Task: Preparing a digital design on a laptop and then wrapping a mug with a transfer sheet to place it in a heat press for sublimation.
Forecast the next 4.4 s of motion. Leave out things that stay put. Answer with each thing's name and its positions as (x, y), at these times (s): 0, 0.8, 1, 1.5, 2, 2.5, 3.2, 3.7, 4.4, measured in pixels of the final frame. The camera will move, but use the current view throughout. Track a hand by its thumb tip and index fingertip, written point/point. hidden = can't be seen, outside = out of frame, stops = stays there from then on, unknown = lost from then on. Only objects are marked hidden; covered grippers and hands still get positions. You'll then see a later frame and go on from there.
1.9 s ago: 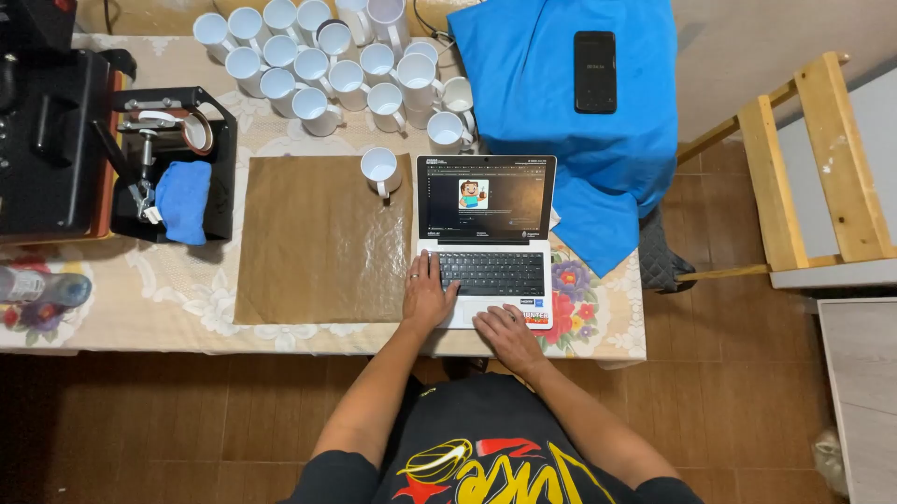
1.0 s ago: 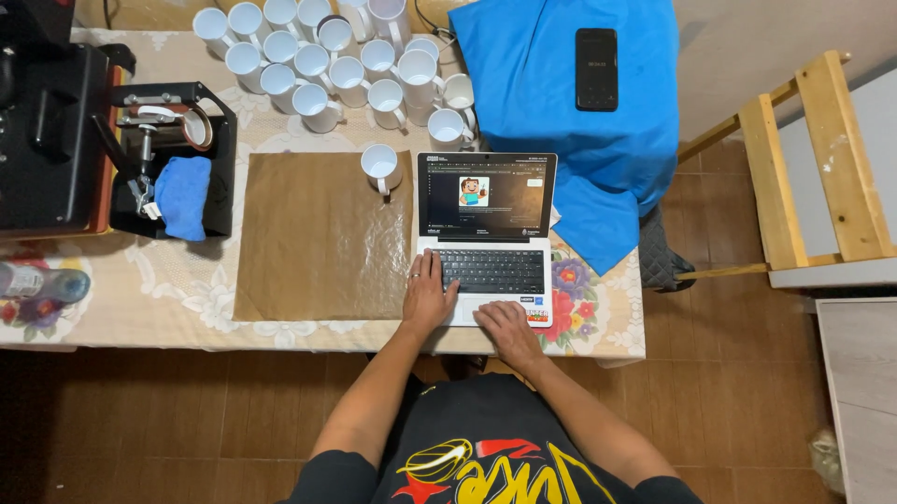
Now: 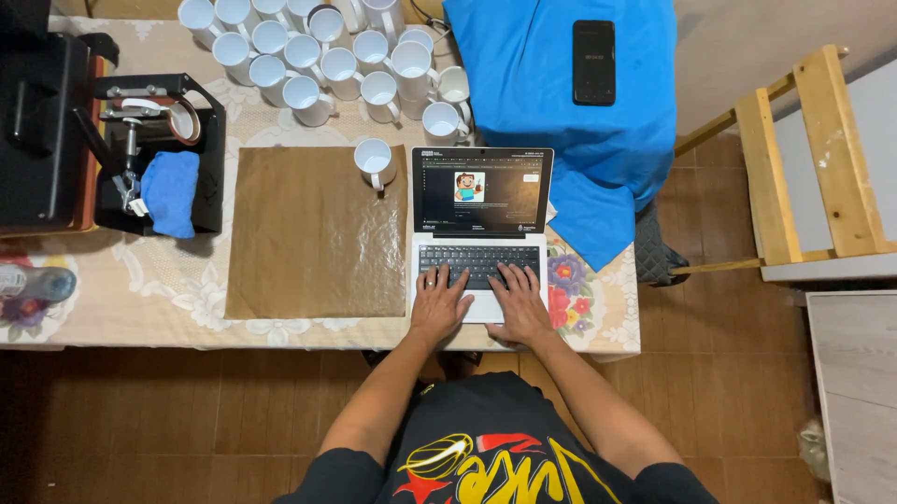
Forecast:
right hand: (485, 327)/(488, 279) (486, 328)/(489, 279) (486, 328)/(489, 279) (485, 330)/(507, 257) (483, 326)/(481, 293) (480, 322)/(470, 308) stops

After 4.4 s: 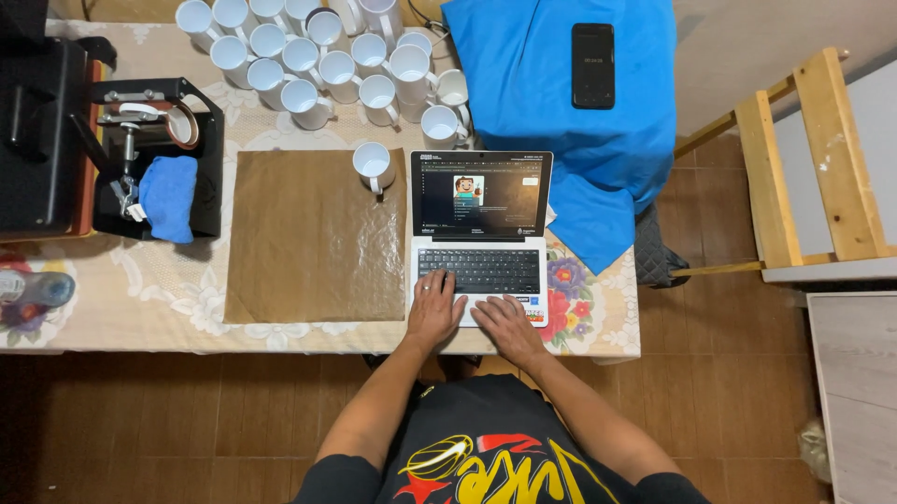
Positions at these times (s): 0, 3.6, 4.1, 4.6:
right hand: (482, 324)/(469, 309) (490, 340)/(476, 327) (483, 336)/(469, 323) (482, 325)/(469, 312)

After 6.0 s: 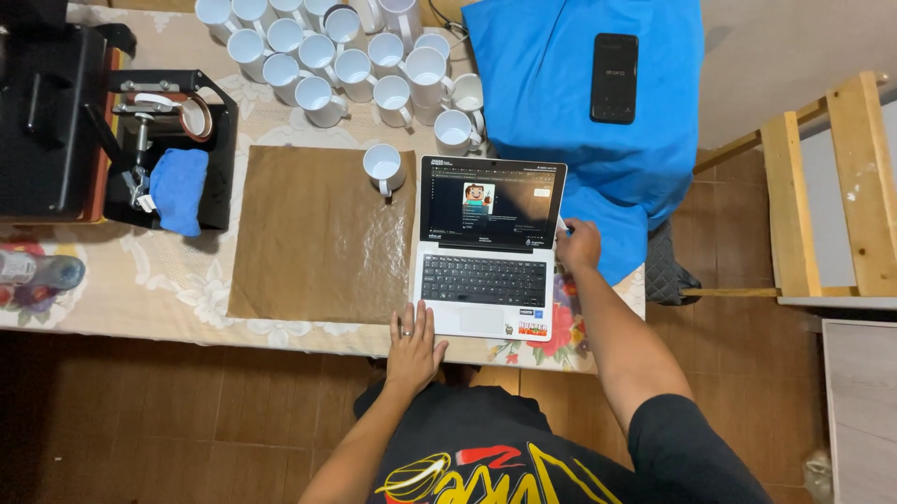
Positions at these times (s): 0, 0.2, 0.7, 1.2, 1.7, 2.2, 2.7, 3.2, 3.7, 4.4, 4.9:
white paper tissue: (563, 225) (571, 234) (531, 273) (488, 316) (441, 362) (223, 432) hidden hidden hidden hidden hidden
left hand: (449, 341)/(430, 309) (440, 341)/(428, 310) (474, 370)/(480, 335) (453, 384)/(470, 329) (441, 370)/(440, 334) (239, 438)/(241, 430) (262, 374)/(245, 351) (444, 306)/(433, 278) (445, 313)/(425, 285) (445, 314)/(427, 288) (452, 304)/(434, 280)
right hand: (557, 228)/(562, 222) (577, 238)/(584, 240) (470, 349)/(465, 349) (452, 353)/(455, 346) (436, 356)/(430, 347) (481, 348)/(483, 339) (486, 334)/(487, 327) (479, 333)/(467, 317) stops

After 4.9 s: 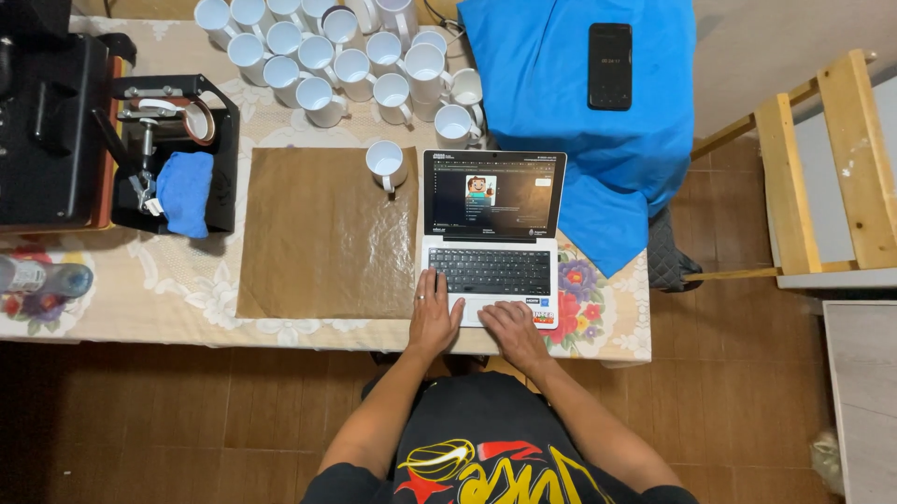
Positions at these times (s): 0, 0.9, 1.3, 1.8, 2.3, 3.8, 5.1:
right hand: (490, 325)/(477, 313) (490, 326)/(486, 308) (487, 327)/(473, 313) (494, 326)/(479, 312) (491, 328)/(482, 312) (508, 329)/(528, 293) (508, 331)/(537, 276)

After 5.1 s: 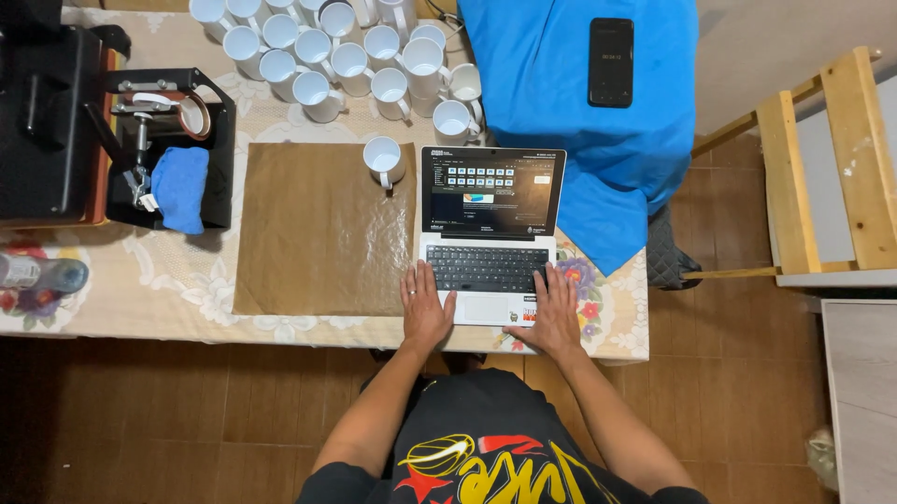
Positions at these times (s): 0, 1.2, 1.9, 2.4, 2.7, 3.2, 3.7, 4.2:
right hand: (506, 329)/(535, 273) (490, 325)/(478, 305) (488, 328)/(503, 269) (496, 305)/(526, 255) (495, 304)/(524, 257) (493, 303)/(522, 259) (464, 317)/(480, 272) (473, 315)/(495, 271)

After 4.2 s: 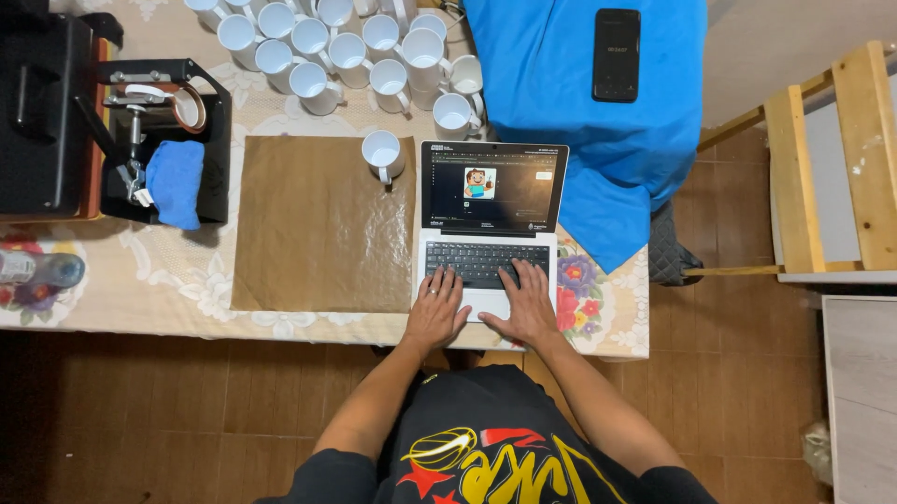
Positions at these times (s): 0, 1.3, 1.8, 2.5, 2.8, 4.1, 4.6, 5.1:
left hand: (472, 306)/(460, 279) (468, 287)/(472, 267) (470, 286)/(473, 267) (474, 285)/(474, 265) (465, 283)/(472, 263) (469, 284)/(470, 266) stops

